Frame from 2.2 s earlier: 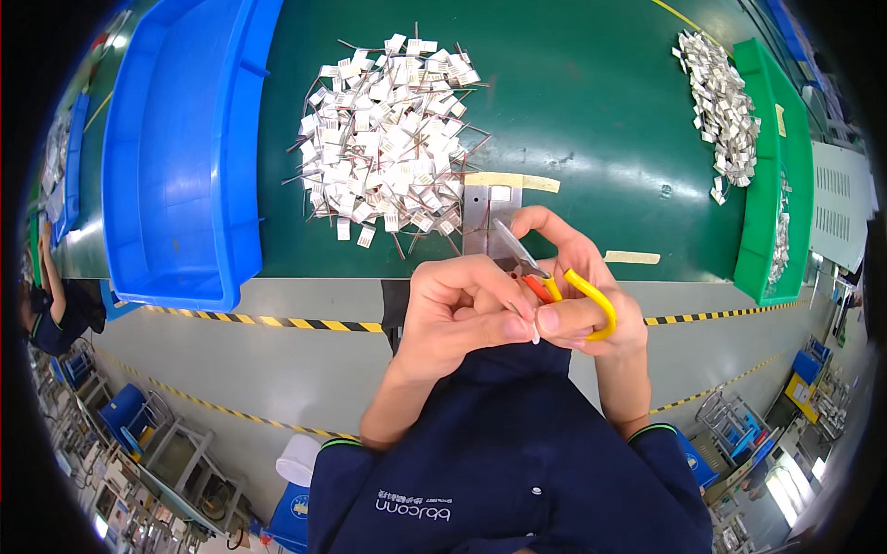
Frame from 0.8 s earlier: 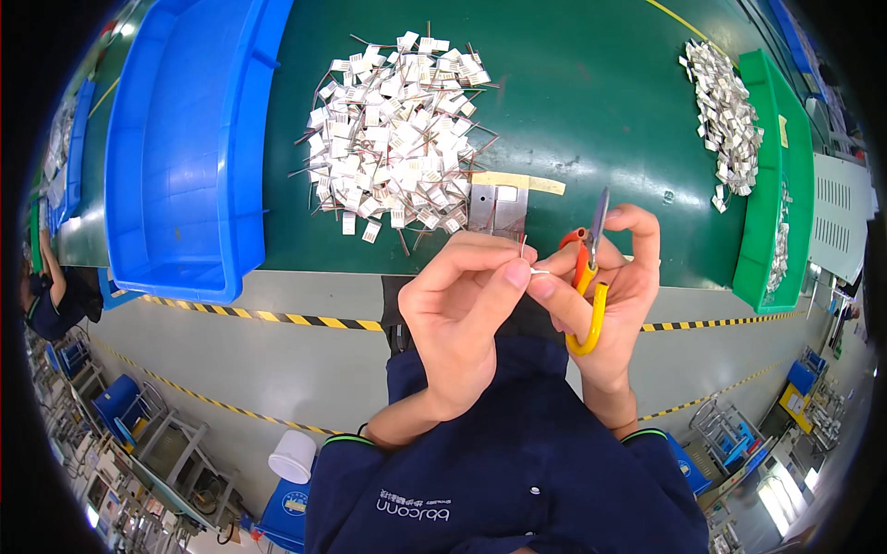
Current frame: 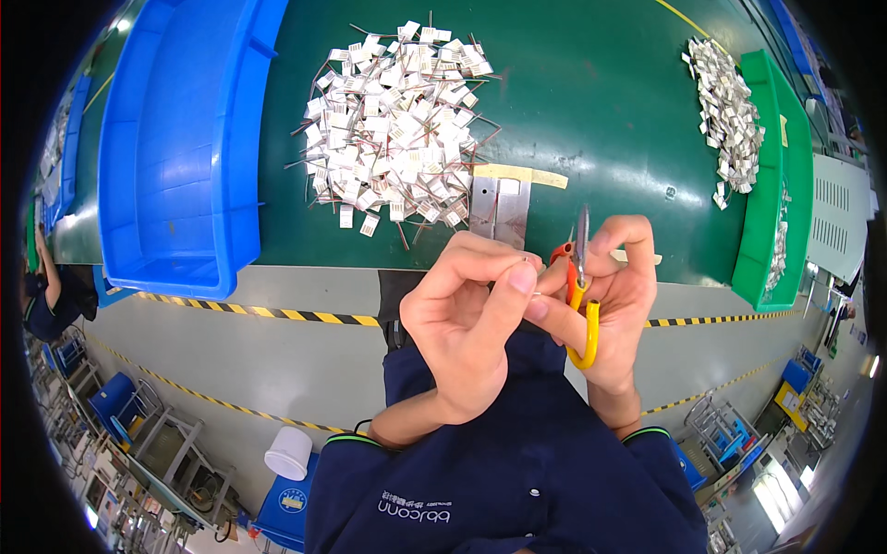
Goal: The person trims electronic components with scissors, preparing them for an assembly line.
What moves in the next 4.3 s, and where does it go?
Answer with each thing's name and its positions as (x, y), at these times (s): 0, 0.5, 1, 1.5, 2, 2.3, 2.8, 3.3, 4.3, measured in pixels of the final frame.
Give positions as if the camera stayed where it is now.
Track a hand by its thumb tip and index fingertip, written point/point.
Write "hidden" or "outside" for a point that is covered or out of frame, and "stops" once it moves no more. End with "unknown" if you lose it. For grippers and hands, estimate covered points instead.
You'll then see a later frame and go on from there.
yellow and orange scissors: (579, 288) (607, 304) (602, 302) (596, 308) (595, 298) (577, 306) (591, 283) (577, 248) (579, 206)
white connector with short wire: (536, 294) (534, 318) (534, 323) (535, 328) (535, 332) (550, 319) (544, 299) hidden hidden
white connector with short wire: (509, 187) (509, 187) (509, 187) (509, 187) (509, 187) (509, 187) (509, 187) (509, 187) (530, 215)
left hand: (521, 272)/(520, 267) (520, 287)/(519, 297) (529, 291)/(515, 295) (524, 296)/(511, 299) (529, 301)/(523, 312) (539, 302)/(540, 302) (535, 310)/(529, 288) (480, 231)/(471, 204) (477, 244)/(472, 237)
right hand: (531, 308)/(589, 243) (601, 303)/(577, 278) (596, 307)/(573, 283) (594, 313)/(572, 284) (578, 319)/(571, 270) (547, 339)/(562, 262) (557, 304)/(578, 232) (547, 254)/(569, 209) (539, 215)/(570, 154)

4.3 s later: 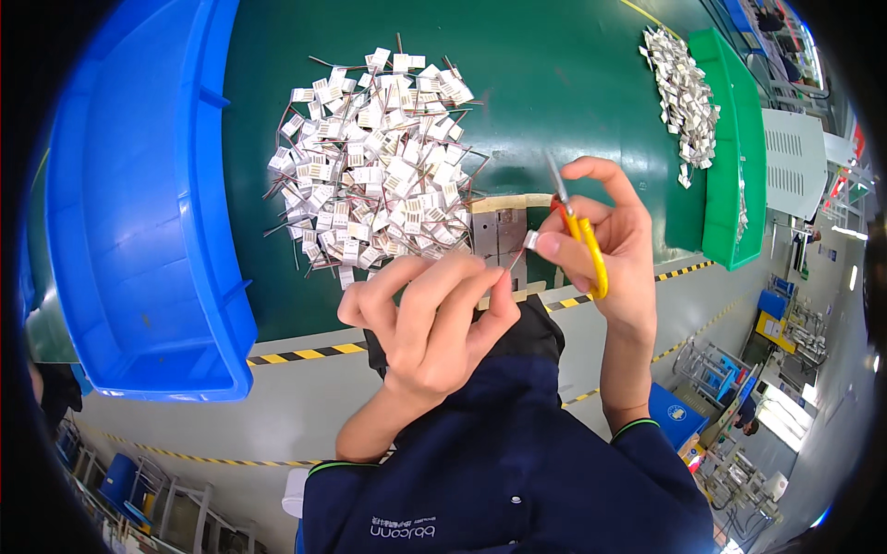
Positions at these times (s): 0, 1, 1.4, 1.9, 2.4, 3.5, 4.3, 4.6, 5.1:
yellow and orange scissors: (575, 226) (581, 263) (578, 261) (568, 277) (596, 290) (589, 309) (612, 231) (689, 142) (674, 98)
white connector with short wire: (531, 241) (537, 269) (539, 273) (533, 292) (535, 322) (525, 339) hidden hidden hidden
left hand: (487, 279)/(486, 278) (529, 285)/(517, 258) (527, 279)/(522, 264) (518, 283)/(514, 270) (524, 302)/(519, 295) (521, 313)/(512, 317) (421, 265)/(408, 256) (443, 285)/(428, 303) (453, 294)/(440, 309)
right hand: (541, 241)/(558, 175) (547, 281)/(571, 213) (543, 286)/(569, 211) (537, 301)/(558, 224) (584, 329)/(564, 270) (580, 312)/(558, 295) (599, 229)/(594, 197) (679, 142)/(698, 128) (665, 99)/(691, 81)

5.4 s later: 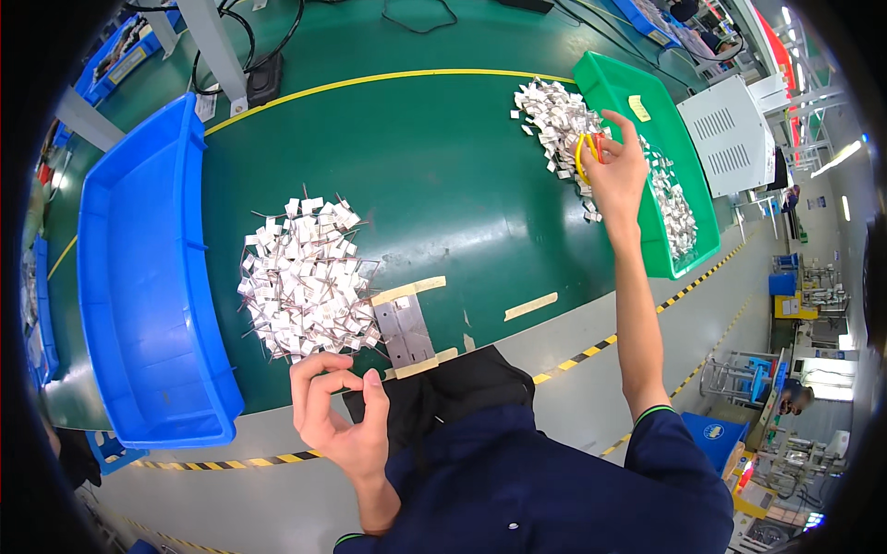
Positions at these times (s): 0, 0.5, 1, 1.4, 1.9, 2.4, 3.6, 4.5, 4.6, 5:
yellow and orange scissors: (589, 150) (563, 238) (456, 333) (442, 305) (424, 289) (418, 287) (472, 322) (464, 328) (475, 323) (454, 329)
white connector with cable: hidden (535, 248) (432, 350) (409, 328) (396, 306) stops
white connector with short wire: hidden (483, 274) (411, 391) hidden hidden hidden hidden hidden (417, 355) (424, 346)
left hand: (370, 373)/(359, 388) (450, 357)/(427, 324) (427, 364)/(419, 359) (420, 346)/(409, 345) (409, 336)/(402, 333) (407, 338)/(401, 338) (414, 361)/(407, 367) (424, 362)/(411, 370) (420, 357)/(409, 361) (417, 359)/(407, 349)
right hand: (583, 146)/(603, 118) (546, 260)/(550, 176) (449, 365)/(423, 283) (426, 325)/(416, 264) (422, 305)/(405, 253) (416, 299)/(400, 248) (460, 326)/(455, 326) (460, 328)/(455, 326) (466, 332)/(455, 321) (432, 361)/(427, 314)

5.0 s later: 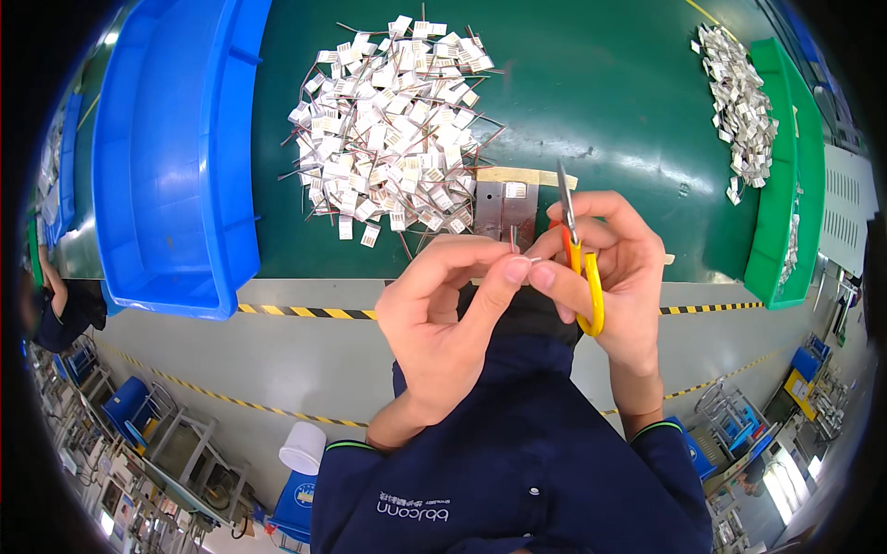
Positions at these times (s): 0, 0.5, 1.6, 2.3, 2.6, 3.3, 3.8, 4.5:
yellow and orange scissors: (578, 253) (577, 259) (576, 273) (561, 290) (599, 298) (595, 304) (594, 301) (609, 279)
white connector with short wire: (531, 259) (520, 259) (522, 264) (520, 291) (522, 312) (516, 319) hidden hidden
left hand: (515, 273)/(507, 254) (507, 271)/(502, 249) (507, 272)/(506, 252) (505, 276)/(503, 267) (510, 289)/(507, 288) (515, 293)/(507, 296) (515, 291)/(509, 296) (519, 291)/(513, 292)
right hand: (535, 282)/(549, 218) (532, 268)/(557, 206) (529, 277)/(556, 216) (543, 300)/(552, 244) (579, 307)/(570, 271) (580, 312)/(567, 289) (583, 312)/(566, 285) (594, 285)/(585, 262)

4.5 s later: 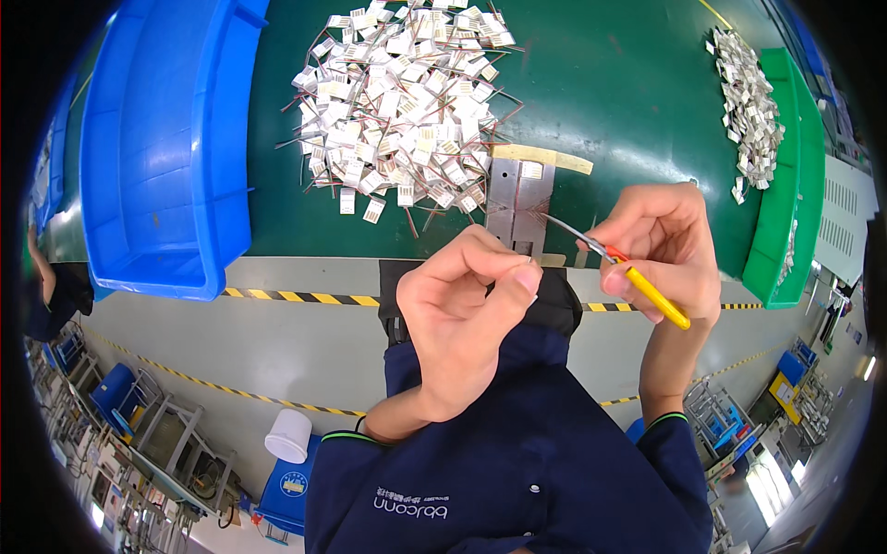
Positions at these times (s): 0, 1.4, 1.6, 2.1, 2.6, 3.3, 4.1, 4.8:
yellow and orange scissors: (624, 267) (597, 261) (595, 258) (602, 219) (596, 214) (614, 205) (580, 250) (594, 261)
white connector with cable: (531, 170) (531, 170) (531, 170) (531, 170) (531, 170) (560, 207) (531, 249) (543, 250)
left hand: (531, 275)/(525, 276) (493, 220)/(497, 175) (478, 213)/(487, 192) (478, 212)/(481, 203) (486, 198)/(490, 191) (483, 248)/(480, 237) (510, 255)/(503, 237) (522, 251)/(519, 238)
right hand: (608, 273)/(600, 248) (565, 266)/(581, 226) (562, 266)/(578, 225) (574, 218)/(597, 183) (573, 210)/(592, 176) (575, 200)/(596, 161) (530, 266)/(566, 201) (539, 264)/(579, 210)

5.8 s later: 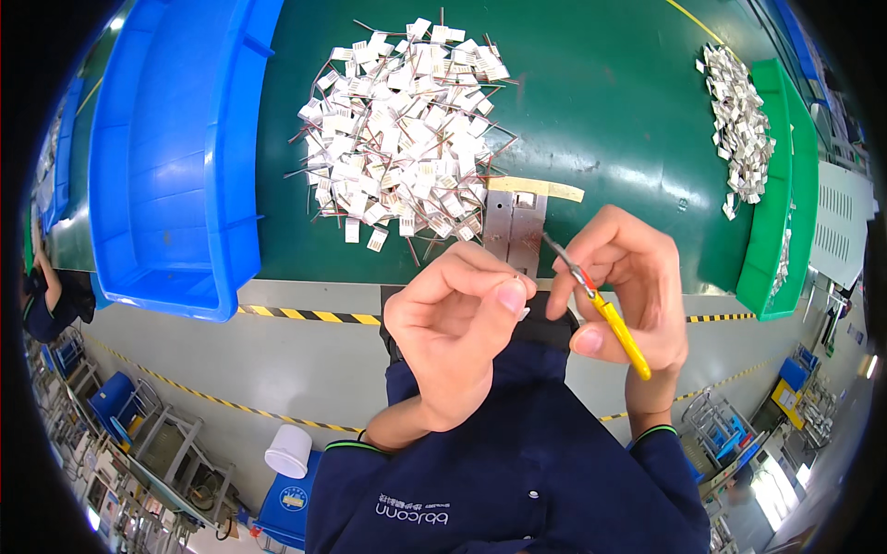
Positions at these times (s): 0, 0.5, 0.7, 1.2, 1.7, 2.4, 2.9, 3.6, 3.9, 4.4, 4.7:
yellow and orange scissors: (595, 298) (600, 313) (600, 313) (592, 315) (592, 294) (748, 130) (781, 135) (796, 172) (799, 181) (742, 227) (640, 287)
cable with two white connectors: hidden hidden hidden hidden hidden hidden hidden hidden hidden (681, 221) (591, 286)
left hand: (513, 287)/(507, 296) (527, 300)/(516, 304) (527, 300)/(515, 306) (523, 302)/(510, 308) (526, 295)/(513, 299) (630, 453)/(656, 454) (637, 517)/(723, 552) (600, 365)/(630, 363) (619, 365)/(643, 361) (645, 285)/(656, 255) (577, 300)/(579, 285)
right hand: (569, 324)/(576, 266) (588, 319)/(574, 300) (584, 321)/(571, 299) (587, 323)/(568, 297) (576, 299)/(571, 261) (740, 121)/(753, 107) (779, 117)/(791, 114) (795, 147)/(809, 150) (804, 161)/(817, 165) (739, 211)/(743, 184) (615, 283)/(629, 239)

